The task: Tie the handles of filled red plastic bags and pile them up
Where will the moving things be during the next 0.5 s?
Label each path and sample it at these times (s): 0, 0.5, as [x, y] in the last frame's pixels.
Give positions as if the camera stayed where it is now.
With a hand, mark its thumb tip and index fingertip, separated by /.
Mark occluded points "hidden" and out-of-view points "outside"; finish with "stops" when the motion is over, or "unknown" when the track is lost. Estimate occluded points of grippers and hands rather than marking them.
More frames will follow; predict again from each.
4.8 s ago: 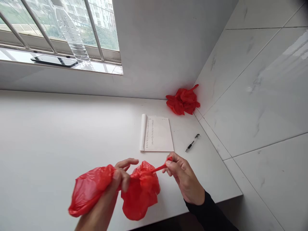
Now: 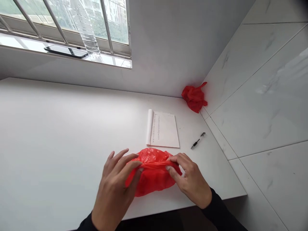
left hand: [139, 170]/[143, 166] [122, 163]/[124, 155]
right hand: [170, 166]/[168, 165] [178, 160]/[176, 162]

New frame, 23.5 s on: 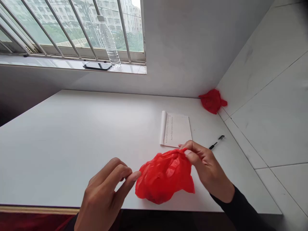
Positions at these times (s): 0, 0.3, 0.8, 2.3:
red plastic bag: [165, 176] [168, 176] [173, 177] [131, 220]
left hand: [130, 173]/[128, 185] [152, 185]/[153, 179] [163, 175]/[163, 165] outside/[135, 206]

